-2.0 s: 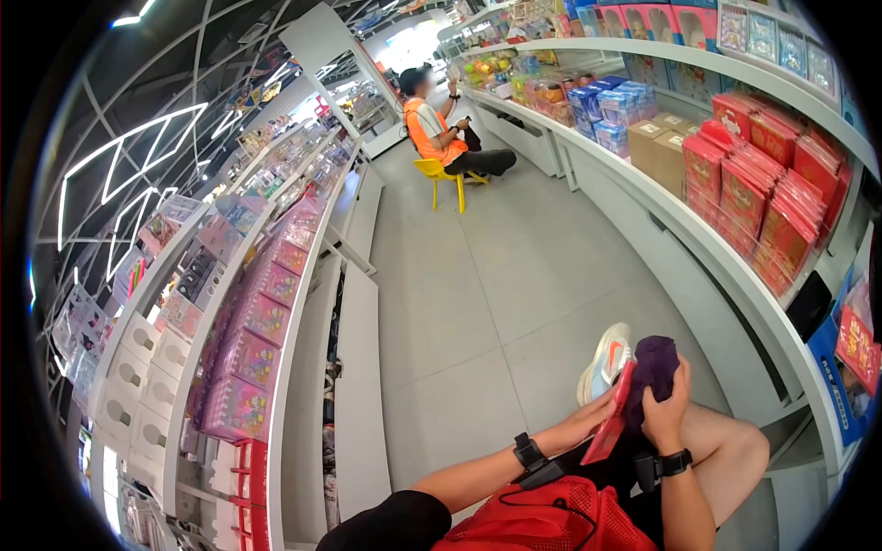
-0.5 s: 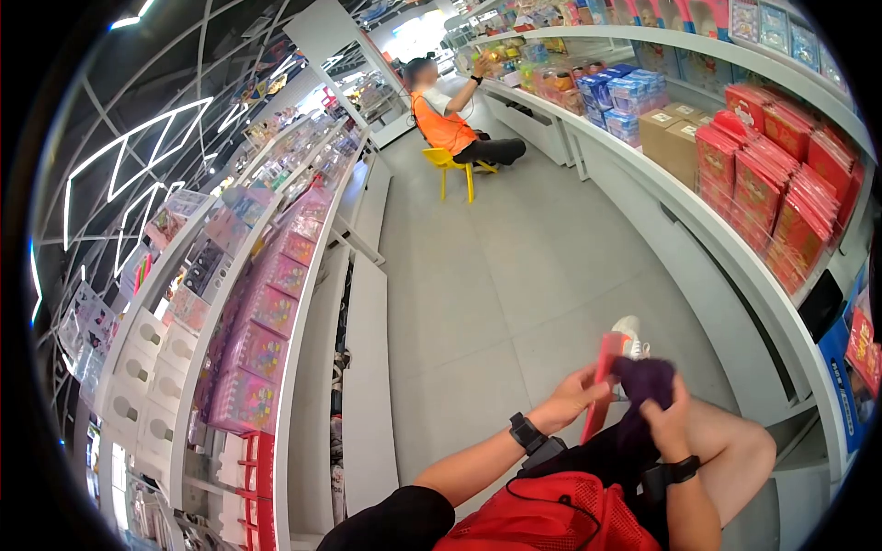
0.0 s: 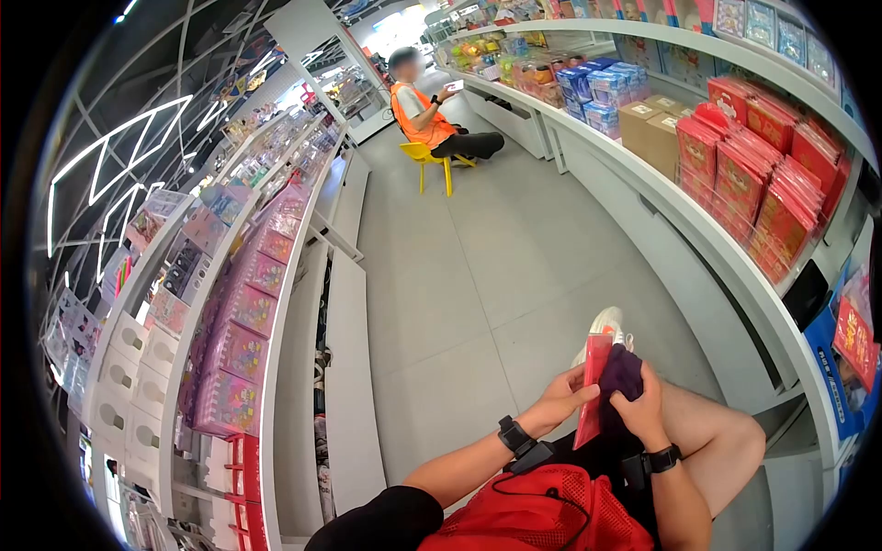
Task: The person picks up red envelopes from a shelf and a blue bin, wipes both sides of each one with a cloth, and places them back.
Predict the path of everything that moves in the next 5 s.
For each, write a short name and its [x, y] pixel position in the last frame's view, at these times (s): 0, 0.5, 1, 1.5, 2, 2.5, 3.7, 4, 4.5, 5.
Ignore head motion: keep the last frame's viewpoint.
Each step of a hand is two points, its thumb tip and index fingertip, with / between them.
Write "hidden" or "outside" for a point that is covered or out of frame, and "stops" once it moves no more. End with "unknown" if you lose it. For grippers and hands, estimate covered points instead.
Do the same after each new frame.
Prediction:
purple cloth: [620, 377] [599, 414] [645, 357] [652, 365] [654, 371] [650, 407] hidden hidden hidden [770, 530]
red envelope pack with gold lettering: [593, 386] [589, 356] [618, 401] [616, 395] [610, 403] [601, 358] hidden hidden hidden hidden
red envelope pack with gold lettering: [856, 335] [856, 335] [856, 335] [856, 335] [856, 335] [856, 335] [856, 335] [856, 335] [856, 336] [738, 337]
left hand: [598, 383]/[606, 360] [595, 368]/[575, 333] [610, 440]/[612, 353] [618, 423]/[611, 351] [621, 401]/[615, 349] [587, 346]/[615, 327] [801, 409]/[815, 398] unknown
right hand: [617, 388]/[626, 362] [595, 419]/[593, 387] [651, 371]/[651, 351] [659, 370]/[656, 350] [649, 378]/[662, 352] [646, 419]/[653, 391] unknown

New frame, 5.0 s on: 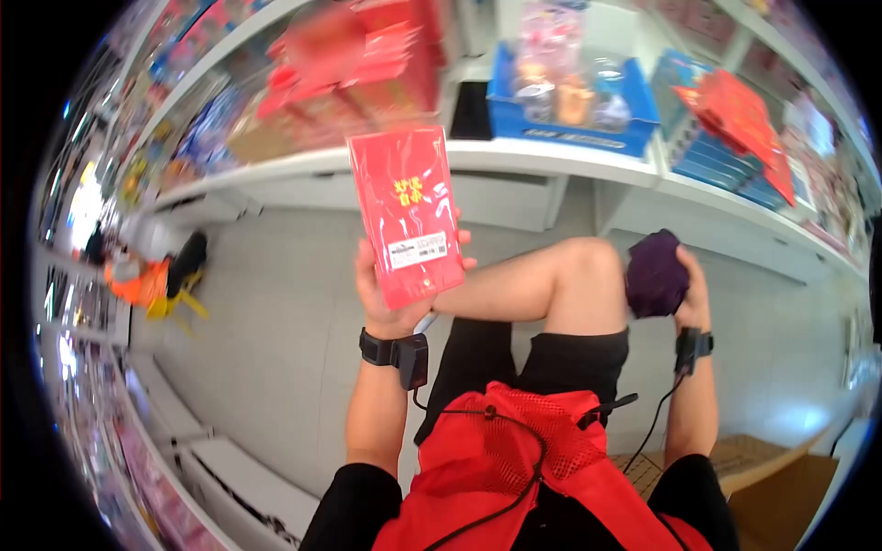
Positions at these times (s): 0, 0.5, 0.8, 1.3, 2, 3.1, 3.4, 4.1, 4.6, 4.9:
purple cloth: [655, 274] [354, 308] [354, 395] [331, 381] [385, 370] [363, 318] [351, 392] [357, 409] [369, 359] [372, 333]
red envelope pack with gold lettering: [407, 215] [356, 343] [320, 355] [325, 355] [337, 358] [378, 370] [337, 363] [309, 369] [296, 377] [322, 366]
left hand: [348, 238]/[423, 189] [327, 363]/[348, 330] [295, 377]/[327, 340] [304, 381]/[325, 353] [347, 368]/[305, 347] [334, 358]/[360, 336] [301, 371]/[338, 347] [268, 376]/[290, 337] [255, 392]/[273, 347] [292, 381]/[306, 350]
right hand: [679, 244]/[659, 232] [352, 339]/[339, 303] [371, 406]/[351, 397] [344, 395]/[330, 383] [351, 352]/[345, 343] [358, 339]/[351, 309] [373, 403]/[349, 392] [379, 411]/[358, 406] [366, 365]/[345, 351] [359, 339]/[351, 315]

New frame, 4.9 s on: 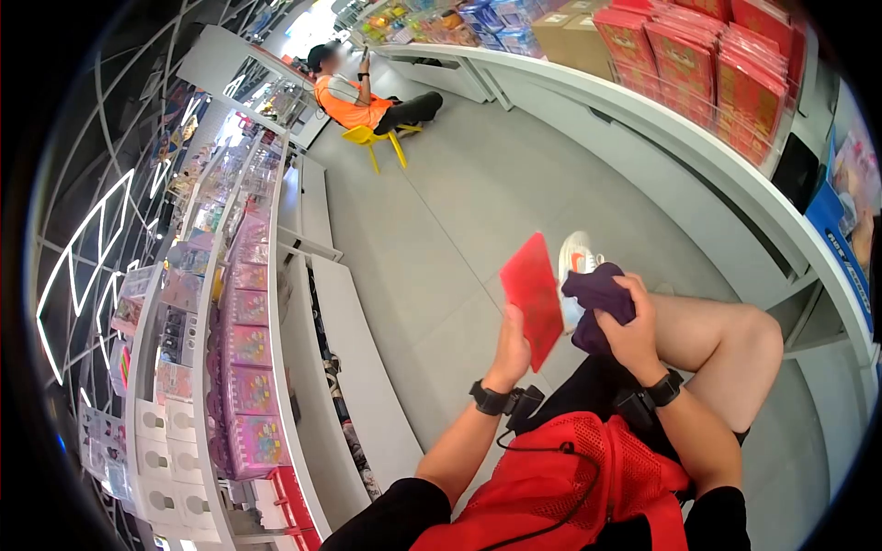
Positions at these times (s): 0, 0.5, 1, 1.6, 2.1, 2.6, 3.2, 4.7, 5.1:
purple cloth: [598, 302] [622, 340] [793, 530] hidden hidden hidden hidden hidden hidden
red envelope pack with gold lettering: [533, 299] [558, 239] hidden hidden hidden hidden hidden hidden hidden
stack of red envelope packs: hidden hidden hidden hidden hidden hidden hidden [798, 366] [664, 345]
left hand: [506, 298]/[536, 275] [486, 232]/[549, 195] [792, 369]/[810, 310] [720, 357]/[730, 315] [704, 352]/[716, 329] [685, 339]/[698, 319] [702, 352]/[715, 329] [711, 363]/[767, 259] [629, 380]/[638, 191]
right hand: [600, 307]/[610, 279] [641, 301]/[620, 296] unknown

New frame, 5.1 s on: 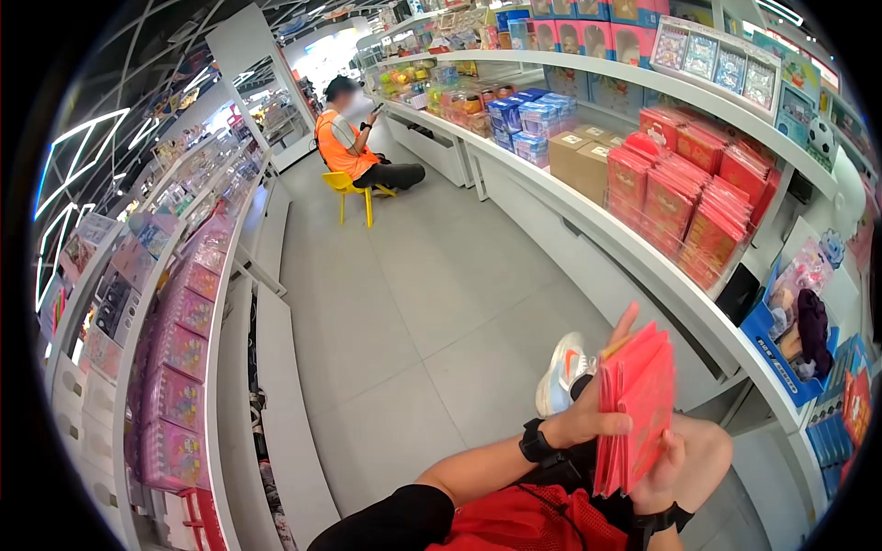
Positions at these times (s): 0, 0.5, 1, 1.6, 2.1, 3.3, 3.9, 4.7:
stack of red envelope packs: [635, 409] [642, 400] [591, 404] [578, 406] [584, 400] [598, 414] [596, 280] [594, 153]
red envelope pack with cartoon print: hidden hidden hidden hidden hidden [549, 405] [538, 365] [540, 336]
left hand: [629, 420]/[629, 307] [637, 467]/[640, 352] [602, 450]/[586, 342] [577, 453]/[576, 359] [593, 448]/[595, 366] [566, 402]/[582, 396] [533, 351]/[552, 343] [547, 330]/[556, 311]
right hand: [671, 425]/[643, 398] [643, 421]/[627, 400] [569, 494]/[630, 381] [598, 465]/[624, 383] [629, 407]/[603, 392] [617, 378]/[609, 360] [622, 275]/[615, 258] [622, 146]/[623, 132]

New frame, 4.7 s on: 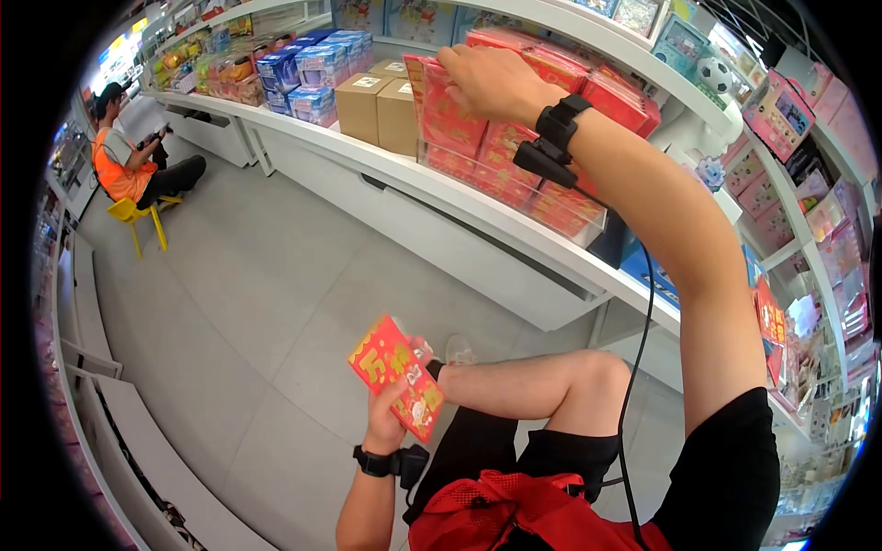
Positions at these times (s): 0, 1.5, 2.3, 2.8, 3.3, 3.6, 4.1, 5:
stack of red envelope packs: [446, 107] [463, 111] [458, 114] [464, 110] stops
red envelope pack with cartoon print: [397, 377] [417, 158] [403, 225] [391, 276] [427, 268] [611, 176] [580, 101] [516, 125]
left hand: [403, 371]/[401, 332] [424, 181]/[445, 143] [384, 188]/[382, 161] [389, 242]/[343, 182] [429, 239]/[376, 141] [533, 153]/[521, 112] [538, 169]/[524, 135] [552, 159]/[512, 97]
right hand: [451, 81]/[454, 61] [454, 100]/[470, 71] [435, 109]/[439, 73] [433, 94]/[423, 63] [450, 260]/[405, 157] [640, 174]/[640, 133] [597, 86]/[606, 58] [490, 128]/[516, 84]

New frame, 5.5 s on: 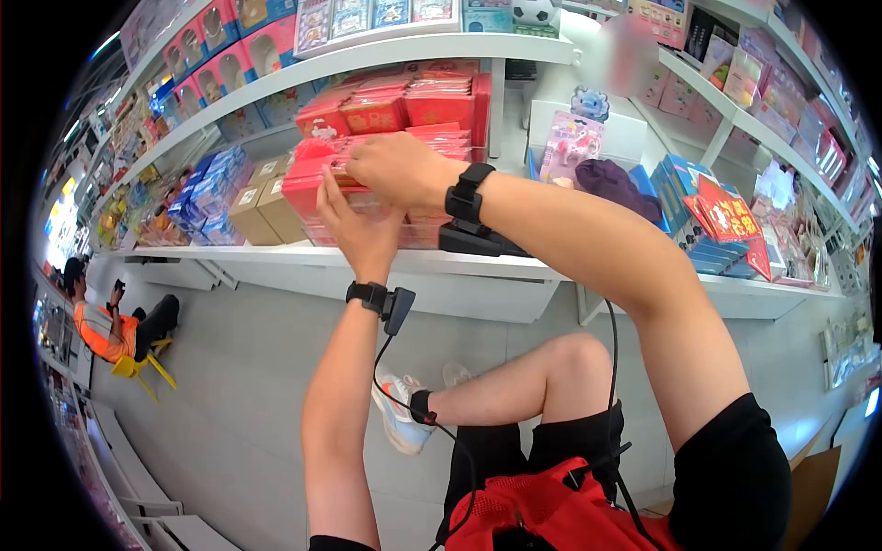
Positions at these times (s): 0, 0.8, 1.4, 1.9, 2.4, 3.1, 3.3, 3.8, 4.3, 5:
red envelope pack with cartoon print: [356, 186] [364, 204] stops
small stack of red envelope packs: [728, 216] [728, 216] [728, 216] [728, 216] [723, 223] [770, 194] [745, 202] [743, 226] [579, 230] [397, 298]
red envelope pack with gold pattern: hidden hidden hidden hidden hidden [720, 217] [720, 217] [690, 197] [676, 196] hidden
left hand: [402, 191]/[326, 162] [396, 203]/[347, 172] [394, 205]/[350, 166] [392, 186]/[358, 157] [437, 300]/[395, 256] [530, 336]/[504, 288] [641, 305]/[642, 253] [680, 203]/[657, 170] [620, 256]/[608, 220] [435, 386]/[296, 231]
right hand: [374, 179]/[368, 170] [372, 192]/[364, 182] [403, 210]/[394, 180] [777, 271]/[777, 267] [762, 262]/[763, 263] [782, 219]/[780, 213] [763, 220]/[760, 214] [756, 265]/[753, 255] [650, 290]/[651, 269] [520, 262]/[464, 269]

